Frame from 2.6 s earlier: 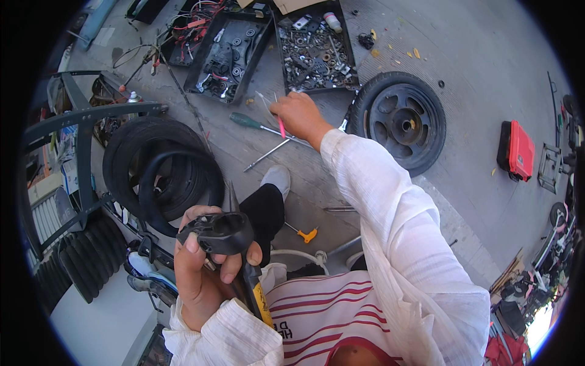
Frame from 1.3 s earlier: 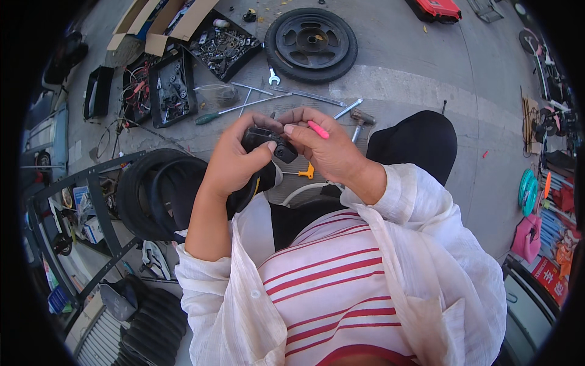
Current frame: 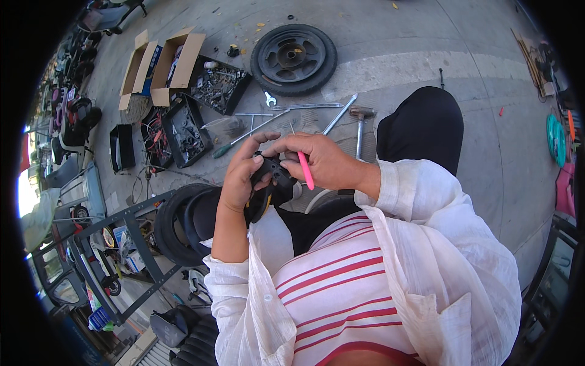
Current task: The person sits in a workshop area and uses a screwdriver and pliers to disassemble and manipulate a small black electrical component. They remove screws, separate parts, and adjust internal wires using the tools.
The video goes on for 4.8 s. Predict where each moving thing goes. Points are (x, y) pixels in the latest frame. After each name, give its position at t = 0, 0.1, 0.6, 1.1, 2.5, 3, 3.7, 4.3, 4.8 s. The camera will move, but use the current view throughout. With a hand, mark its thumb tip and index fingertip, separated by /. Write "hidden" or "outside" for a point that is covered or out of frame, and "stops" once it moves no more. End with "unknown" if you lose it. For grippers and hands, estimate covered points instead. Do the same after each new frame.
black brake lever assembly: (271, 170) (273, 172) (270, 153) (276, 152) (275, 154) (285, 156) (287, 151) (286, 146) (298, 152)
pink-handled screwdriver: (303, 162) (303, 164) (312, 145) (309, 147) (298, 157) (297, 154) (300, 153) (303, 148) (309, 138)
black and yellow pliers: (261, 203) (260, 204) (259, 203) (267, 202) (278, 204) (286, 204) (291, 201) (283, 202) (285, 203)
left hand: (259, 160)/(275, 137) (262, 160)/(276, 137) (259, 149)/(270, 138) (278, 146)/(283, 141) (286, 150)/(286, 149) (280, 139)/(293, 149) (285, 141)/(294, 144) (292, 147)/(297, 152) (301, 150)/(304, 151)
right hand: (286, 169)/(276, 157) (288, 169)/(277, 159) (292, 150)/(286, 139) (289, 149)/(282, 137) (293, 150)/(288, 139) (288, 145)/(285, 139) (289, 145)/(285, 138) (293, 146)/(289, 137) (301, 143)/(297, 136)

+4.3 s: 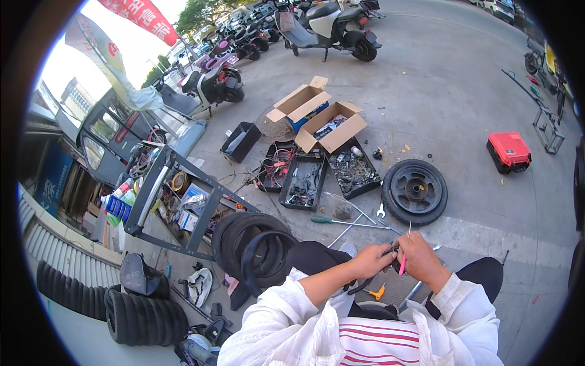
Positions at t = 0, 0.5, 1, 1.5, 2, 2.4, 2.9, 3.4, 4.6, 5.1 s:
black brake lever assembly: (392, 251) (398, 260) (390, 243) (388, 241) (384, 239) (382, 236) (379, 237) (366, 227) (293, 209) (288, 209)
pink-handled screwdriver: (404, 259) (411, 255) (410, 242) (406, 238) (432, 226) (428, 226) (426, 229) (435, 213) (364, 183) (343, 186)
black and yellow pliers: (359, 285) (362, 286) (366, 270) (363, 272) (360, 271) (359, 269) (357, 270) (353, 266) (313, 236) (303, 226)
left hand: (394, 254)/(392, 260) (400, 259)/(398, 262) (389, 231)/(394, 243) (386, 231)/(391, 242) (380, 228)/(388, 235) (376, 225)/(384, 232) (373, 226)/(381, 233) (355, 215)/(366, 222) (277, 208)/(293, 204) (273, 208)/(286, 204)
right hand: (399, 254)/(401, 247) (405, 255)/(406, 249) (394, 240)/(398, 233) (392, 237)/(396, 231) (418, 228)/(414, 222) (418, 224)/(411, 222) (418, 230)/(412, 225) (423, 217)/(411, 206) (357, 183)/(350, 191) (338, 187)/(339, 193)

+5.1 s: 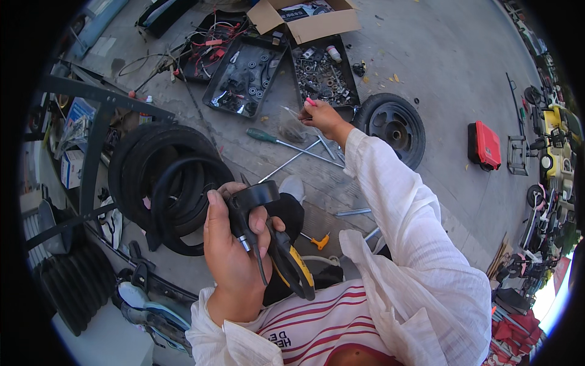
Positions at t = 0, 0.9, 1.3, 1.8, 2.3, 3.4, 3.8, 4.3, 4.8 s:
black brake lever assembly: (245, 201) (255, 208) (254, 199) (280, 185) (358, 242) (366, 243) (363, 247) (336, 199) (416, 226)
pink-handled screwdriver: (311, 102) (308, 103) (331, 78) (304, 54) (399, 231) (304, 123) (305, 125) (344, 119) (460, 233)
black and yellow pliers: (287, 259) (288, 260) (289, 261) (298, 257) (319, 287) hidden hidden (316, 269) (377, 268)
left hand: (207, 193)/(240, 186) (214, 192)/(252, 191) (218, 188)/(251, 187) (247, 173)/(285, 173) (350, 212)/(364, 221) (359, 224)/(362, 232) (355, 228)/(362, 235) (318, 202)/(336, 186) (406, 233)/(414, 199)
right hand: (304, 102)/(301, 110) (301, 106)/(299, 113) (324, 76)/(320, 86) (282, 44)/(278, 65) (365, 227)/(361, 215) (302, 117)/(303, 115) (303, 122)/(303, 117) (330, 109)/(326, 114) (437, 243)/(430, 215)

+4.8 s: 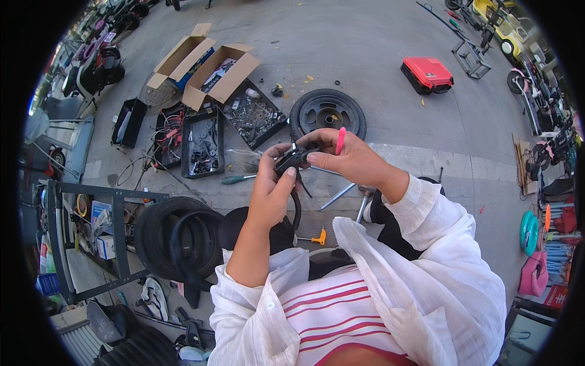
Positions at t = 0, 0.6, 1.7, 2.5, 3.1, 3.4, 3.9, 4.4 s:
black brake lever assembly: (293, 159) (335, 125) (340, 134) (333, 136) (327, 131) (326, 130) (327, 134) (329, 136)
pink-handled screwdriver: (340, 140) (356, 128) (366, 134) (361, 137) (355, 135) (351, 135) (345, 137) (345, 136)
black and yellow pliers: (293, 207) (317, 179) (311, 183) (311, 183) (311, 182) (311, 182) (310, 188) (312, 190)
left hand: (292, 169)/(286, 145) (329, 135)/(326, 125) (336, 142)/(332, 130) (331, 147)/(325, 138) (323, 142)/(318, 135) stops
right hand: (311, 158)/(301, 146) (340, 146)/(334, 143) (341, 150)/(338, 139) (338, 157)/(335, 148) (334, 155)/(329, 146) (332, 151)/(327, 146) (328, 161)/(323, 157) (329, 153)/(323, 155)

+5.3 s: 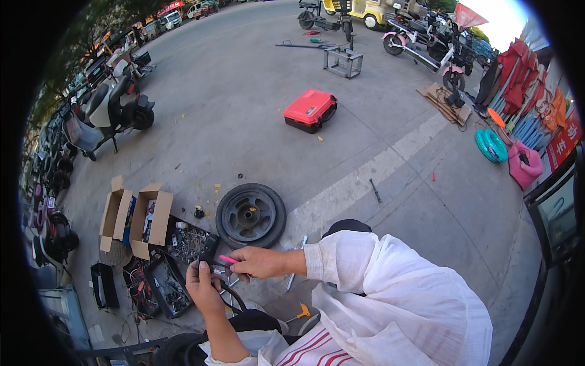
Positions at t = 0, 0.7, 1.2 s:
black brake lever assembly: (215, 271) (219, 255) (233, 268)
pink-handled screwdriver: (229, 260) (234, 259) (233, 243)
left hand: (202, 262)/(205, 262) (209, 260)/(213, 251) (219, 265)/(228, 262)
right hand: (230, 269)/(232, 275) (232, 269)/(235, 274) (227, 254)/(227, 255)

